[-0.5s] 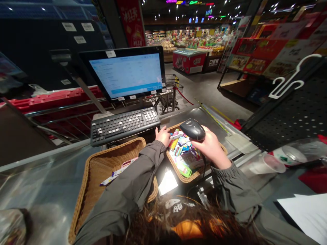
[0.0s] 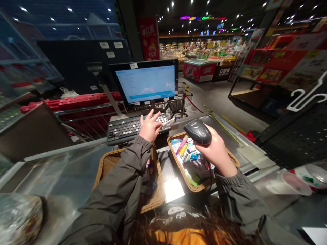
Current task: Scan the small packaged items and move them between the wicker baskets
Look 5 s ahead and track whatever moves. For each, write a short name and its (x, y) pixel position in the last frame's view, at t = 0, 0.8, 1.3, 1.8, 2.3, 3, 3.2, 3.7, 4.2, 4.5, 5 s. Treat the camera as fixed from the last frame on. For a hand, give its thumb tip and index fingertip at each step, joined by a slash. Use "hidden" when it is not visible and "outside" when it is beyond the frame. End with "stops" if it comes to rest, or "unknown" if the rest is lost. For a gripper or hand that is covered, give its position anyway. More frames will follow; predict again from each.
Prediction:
black handheld barcode scanner: (198, 132) (155, 143) (152, 147) (152, 152) (144, 158) (143, 159) (156, 152) (207, 140) (210, 132) (208, 130) (213, 129)
white pen packet with blue end: (168, 123) (135, 124) (130, 128) (129, 138) (128, 159) (133, 168) (136, 169) hidden hidden hidden hidden
slim pink packet with green end: (182, 144) (182, 144) (182, 144) (182, 144) (182, 144) (182, 144) (182, 144) (182, 144) (182, 144) (186, 141) (189, 132)
left hand: (160, 126)/(164, 128) (117, 122)/(126, 122) (117, 124)/(126, 124) (117, 134)/(125, 133) (116, 154)/(123, 153) (124, 167)/(125, 169) (128, 166)/(129, 163) (172, 152)/(169, 147) (184, 145)/(187, 138) (185, 142)/(187, 140) (181, 136)/(181, 133)
right hand: (194, 142)/(197, 127) (157, 156)/(151, 143) (154, 162)/(147, 147) (155, 166)/(149, 151) (146, 172)/(142, 159) (145, 172)/(141, 156) (157, 165)/(154, 148) (202, 150)/(206, 137) (207, 142)/(210, 129) (206, 140)/(208, 127) (209, 139)/(212, 127)

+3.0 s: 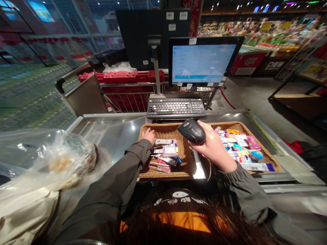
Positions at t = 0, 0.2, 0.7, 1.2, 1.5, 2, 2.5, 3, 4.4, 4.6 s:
black handheld barcode scanner: (192, 131) (204, 128) (262, 129) (263, 124) (259, 122) (270, 120) (239, 109) (204, 114) (200, 122) (199, 123)
slim pink packet with green end: (213, 132) (213, 132) (213, 132) (213, 132) (216, 131) (228, 121) (194, 94) (174, 95) (170, 120) (166, 128)
left hand: (158, 138)/(157, 140) (162, 138)/(162, 136) (206, 136)/(202, 132) (216, 134)/(219, 129) (218, 131)/(219, 130) (220, 123)/(220, 121) (183, 99)/(185, 96) (162, 100)/(165, 96) (161, 123)/(163, 122) (159, 129)/(160, 128)
right hand: (191, 142)/(189, 128) (203, 140)/(203, 124) (252, 138)/(260, 127) (256, 133)/(262, 121) (254, 131)/(260, 118) (261, 130)/(267, 119) (234, 120)/(238, 104) (204, 126)/(202, 114) (201, 133)/(198, 120) (199, 134)/(197, 120)

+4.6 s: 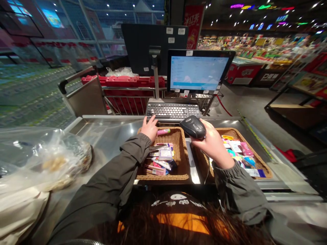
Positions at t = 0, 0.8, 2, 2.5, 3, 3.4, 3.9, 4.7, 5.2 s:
black handheld barcode scanner: (193, 127) (197, 131) (266, 133) (252, 127) (210, 118) (198, 121) (199, 120) (193, 127) (185, 134)
slim pink packet with green end: (163, 131) hidden (152, 146) stops
white pen packet with blue end: hidden hidden hidden (219, 120) (188, 98) (178, 98) (176, 99) (170, 119) (163, 137)
left hand: (156, 132)/(157, 132) (159, 142)/(159, 140) (221, 144)/(222, 143) (203, 121)/(203, 121) (173, 104)/(174, 103) (164, 104)/(165, 103) (164, 106)/(163, 105) (160, 123)/(160, 122) (157, 140)/(156, 139)
right hand: (193, 138)/(191, 125) (197, 142)/(195, 130) (257, 140)/(262, 132) (245, 137)/(256, 124) (209, 129)/(209, 117) (197, 132)/(195, 120) (198, 131)/(197, 119) (193, 137)/(192, 126) (187, 143)/(184, 137)

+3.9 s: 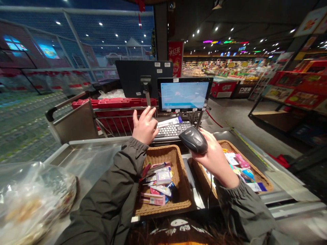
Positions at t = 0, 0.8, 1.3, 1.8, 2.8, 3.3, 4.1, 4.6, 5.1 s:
black handheld barcode scanner: (193, 140) (188, 147) (182, 154) (193, 154) (244, 144) (244, 144) (239, 142) (202, 144) (187, 149)
white pen packet with blue end: (169, 122) (165, 140) (159, 159) (161, 167) stops
flat multicolored striped packet: hidden hidden hidden hidden hidden hidden (217, 134) (177, 131) (166, 133)
left hand: (158, 128)/(157, 127) (155, 144)/(155, 143) (153, 162)/(152, 161) (166, 165)/(164, 159) (215, 170)/(211, 163) (219, 170)/(211, 162) (201, 139)/(201, 133) (165, 136)/(164, 129) (158, 138)/(155, 131)
right hand: (193, 151)/(191, 139) (190, 157)/(187, 145) (184, 164)/(181, 157) (196, 164)/(193, 155) (242, 152)/(245, 140) (241, 151)/(245, 140) (234, 151)/(240, 136) (204, 155)/(200, 142) (192, 161)/(185, 149)

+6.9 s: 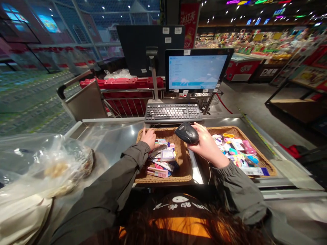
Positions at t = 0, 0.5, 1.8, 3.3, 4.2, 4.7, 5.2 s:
black handheld barcode scanner: (187, 133) (223, 128) (259, 126) (196, 127) (192, 125) (191, 127) (201, 126)
flat multicolored striped packet: (160, 143) hidden (157, 149) stops
slim yellow packet: hidden hidden (225, 141) (170, 109) (167, 124) (162, 145) hidden
left hand: (159, 145)/(157, 138) (168, 152)/(165, 147) (219, 143)/(218, 139) (161, 113)/(164, 105) (158, 126)/(161, 121) (155, 149)/(157, 144) unknown
right hand: (189, 144)/(185, 134) (219, 137)/(222, 121) (254, 136)/(261, 121) (197, 140)/(193, 128) (193, 136)/(191, 124) (192, 137)/(190, 128) (202, 136)/(201, 124)

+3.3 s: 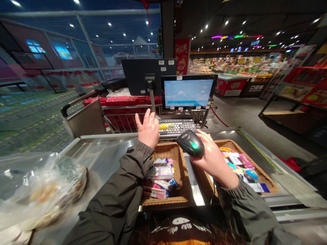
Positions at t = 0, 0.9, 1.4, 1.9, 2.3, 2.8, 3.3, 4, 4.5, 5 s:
black handheld barcode scanner: (190, 143) (187, 140) (187, 142) (196, 141) (246, 137) (265, 142) (258, 140) (243, 137) (205, 137) (198, 140)
slim yellow packet: (166, 126) (164, 140) (160, 161) hidden hidden hidden (153, 178) stops
white pen packet with blue end: hidden hidden hidden hidden hidden hidden hidden (208, 128) (178, 120) (171, 122)
left hand: (158, 130)/(160, 123) (156, 142)/(159, 137) (153, 165)/(155, 160) unknown
right hand: (192, 155)/(188, 144) (189, 151)/(186, 140) (188, 153)/(186, 143) (197, 152)/(195, 139) (238, 147)/(240, 142) (256, 153)/(259, 141) (251, 150)/(253, 139) (238, 147)/(244, 131) (206, 148)/(202, 136) (198, 151)/(195, 137)

